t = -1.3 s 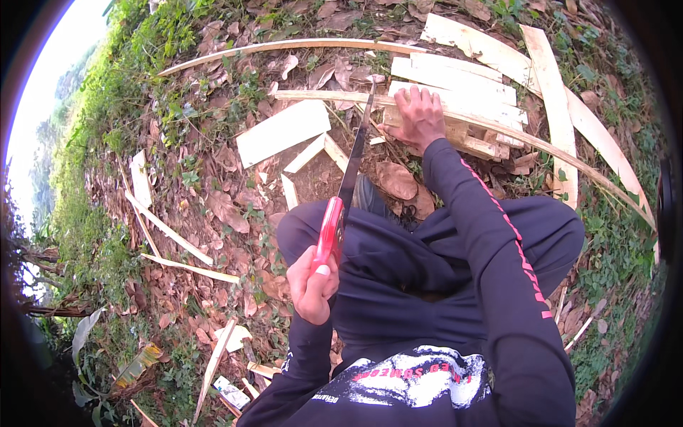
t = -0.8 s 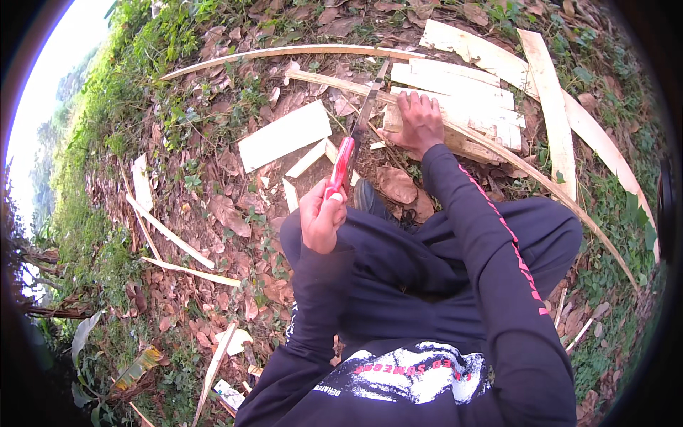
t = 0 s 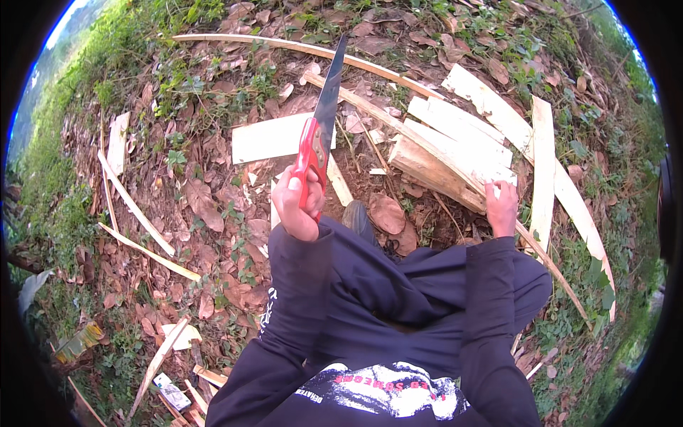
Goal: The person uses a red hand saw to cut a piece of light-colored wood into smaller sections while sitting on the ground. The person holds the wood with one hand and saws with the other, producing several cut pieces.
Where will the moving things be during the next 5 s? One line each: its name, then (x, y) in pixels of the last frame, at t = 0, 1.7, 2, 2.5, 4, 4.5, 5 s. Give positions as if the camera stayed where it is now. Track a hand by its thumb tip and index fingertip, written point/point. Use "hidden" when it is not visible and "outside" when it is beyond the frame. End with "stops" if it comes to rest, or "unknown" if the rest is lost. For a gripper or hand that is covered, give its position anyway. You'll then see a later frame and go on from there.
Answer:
red-handled hand saw: (320, 126) (385, 152) (390, 143) (401, 143) (413, 160) (426, 149) (438, 143)
long thin wooden strip: (444, 159) (462, 179) (463, 177) (470, 176) (475, 165) stops
left hand: (293, 180)/(313, 177) (358, 198)/(359, 204) (362, 187)/(367, 193) (373, 185)/(375, 194) (384, 202)/(385, 214) (400, 187)/(400, 198) (412, 180)/(411, 191)
right hand: (487, 185)/(496, 186) (460, 146)/(464, 152) (428, 128)/(433, 149) (411, 141)/(436, 128) (414, 152)/(441, 122) stops

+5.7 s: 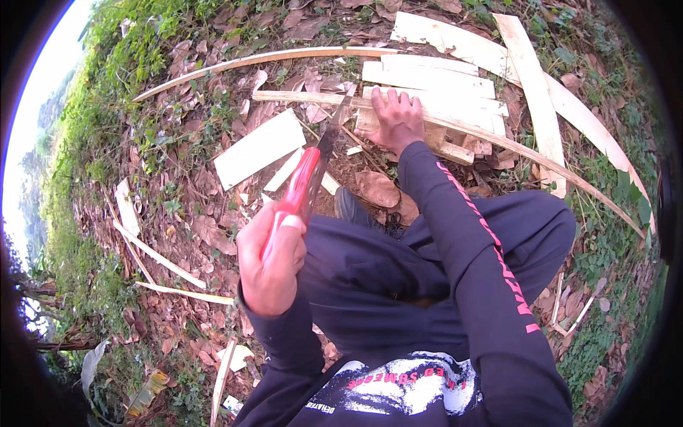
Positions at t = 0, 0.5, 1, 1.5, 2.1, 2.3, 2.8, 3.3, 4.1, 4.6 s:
red-handled hand saw: (319, 155) (320, 121) (300, 180) (323, 137) (249, 213) (260, 209) (257, 215) (287, 189) (308, 183) (305, 198)
long thin wooden strip: (442, 121) (442, 124) (441, 118) (447, 125) (444, 140) (436, 143) (422, 139) (440, 134) (452, 135) (455, 148)
left hand: (294, 221)/(300, 234) (297, 165)/(302, 181) (262, 241)/(276, 254) (296, 192)/(300, 199) (240, 281)/(263, 269) (252, 270)/(272, 262) (257, 269)/(272, 262) (279, 254)/(295, 246) (294, 255)/(304, 244) (299, 268)/(306, 257)
right hand: (364, 134)/(379, 91) (361, 134)/(378, 90) (362, 126)/(382, 86) (366, 128)/(386, 85) (444, 149)/(461, 132) (456, 162)/(468, 151) (461, 158)/(468, 156) (408, 95)/(418, 93) (400, 100)/(411, 106) (394, 118)/(409, 107)

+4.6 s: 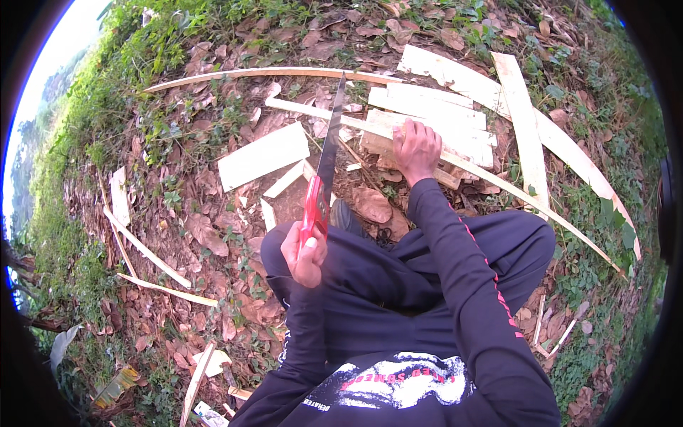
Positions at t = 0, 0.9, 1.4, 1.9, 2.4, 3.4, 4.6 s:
red-handled hand saw: (323, 178) (344, 158) (339, 164) (340, 176) (342, 158) (350, 140) (338, 178)
long thin wooden strip: (446, 156) (438, 146) (437, 148) (437, 142) (433, 146) (434, 151) (438, 146)
left hand: (311, 240)/(317, 233) (330, 218)/(336, 212) (326, 221)/(331, 218) (323, 233)/(329, 230) (327, 212)/(333, 214) (335, 191)/(338, 200) (315, 239)/(323, 237)
right hand: (397, 127)/(410, 121) (385, 103)/(395, 116) (387, 106)/(396, 119) (388, 104)/(397, 121) (384, 107)/(393, 123) (387, 111)/(396, 126) (386, 109)/(397, 118)

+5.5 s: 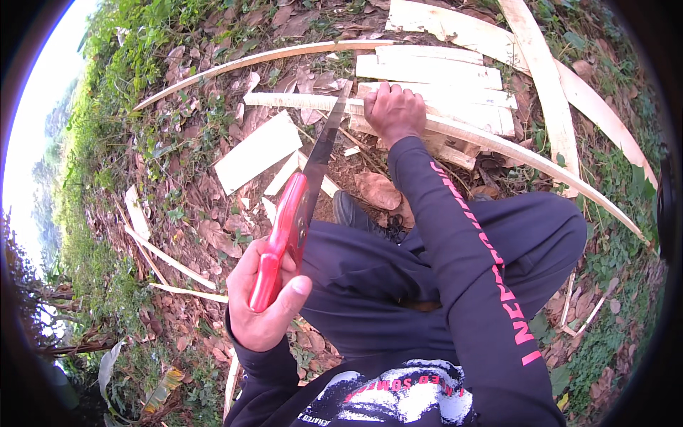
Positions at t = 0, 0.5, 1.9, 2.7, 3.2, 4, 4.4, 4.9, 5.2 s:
red-handled hand saw: (308, 179) (306, 215) (338, 198) (329, 246) (330, 242) (344, 222) (331, 274) (338, 239) (367, 189)
long thin wooden strip: (443, 125) (447, 130) (460, 134) (463, 140) (467, 137) (465, 141) (464, 139) (467, 136) (469, 146)
left hand: (299, 274)/(288, 268) (280, 308)/(281, 306) (297, 287)/(296, 283) (276, 325)/(279, 326) (275, 314)/(281, 321) (292, 282)/(293, 295) (282, 349)/(285, 346) (287, 310)/(290, 317) (311, 234)/(312, 253)
right hand: (376, 93)/(386, 99) (379, 98)/(391, 101) (387, 99)/(397, 95) (388, 105)/(401, 105) (396, 101)/(405, 100) (395, 103)/(403, 103) (391, 103)/(403, 103) (400, 99)/(407, 101) (399, 109)/(408, 110)

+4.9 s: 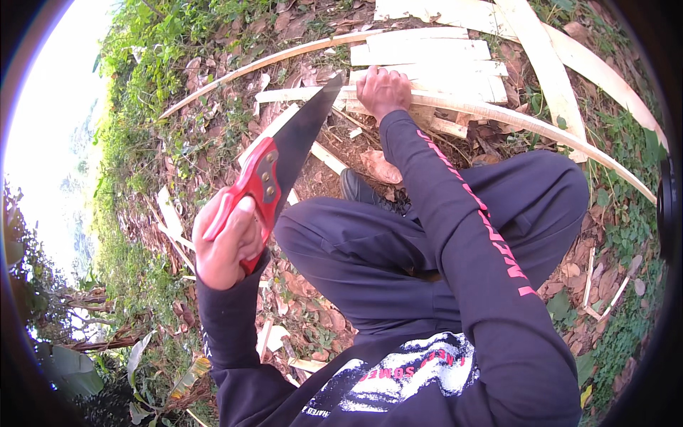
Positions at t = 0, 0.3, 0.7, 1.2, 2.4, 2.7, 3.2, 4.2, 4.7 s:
red-handled hand saw: (280, 155) (302, 127) (270, 165) (277, 170) (255, 172) (190, 193) (255, 134) stops
long thin wooden strip: (435, 99) (440, 109) (435, 104) (438, 105) (414, 110) (402, 101) (397, 95) (391, 94) (388, 97)
left hand: (247, 199)/(250, 207) (268, 157)/(269, 169) (235, 199)/(241, 207) (242, 213)/(249, 214) (255, 220)/(260, 224) (170, 263)/(196, 247) (260, 174)/(266, 175) stops
right hand: (368, 76)/(377, 78) (370, 85)/(380, 85) (365, 81)/(376, 81) (369, 80)/(378, 81) (351, 83)/(362, 85) (344, 77)/(356, 78) (340, 77)/(353, 79) (327, 71)/(354, 79) (324, 72)/(351, 81)

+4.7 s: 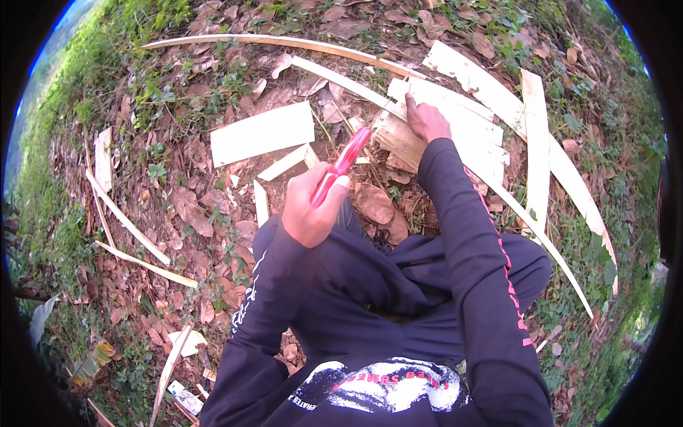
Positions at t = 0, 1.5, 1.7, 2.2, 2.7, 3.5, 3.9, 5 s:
red-handled hand saw: (364, 133) (346, 115) (349, 115) (366, 125) (366, 123) (356, 132) (367, 119) (368, 121)
left hand: (342, 182)/(338, 188) (326, 173)/(327, 174) (328, 170)/(329, 173) (341, 172)/(342, 173) (341, 166)/(343, 173) (326, 177)/(332, 185) (336, 161)/(336, 168) (337, 162)/(336, 170)

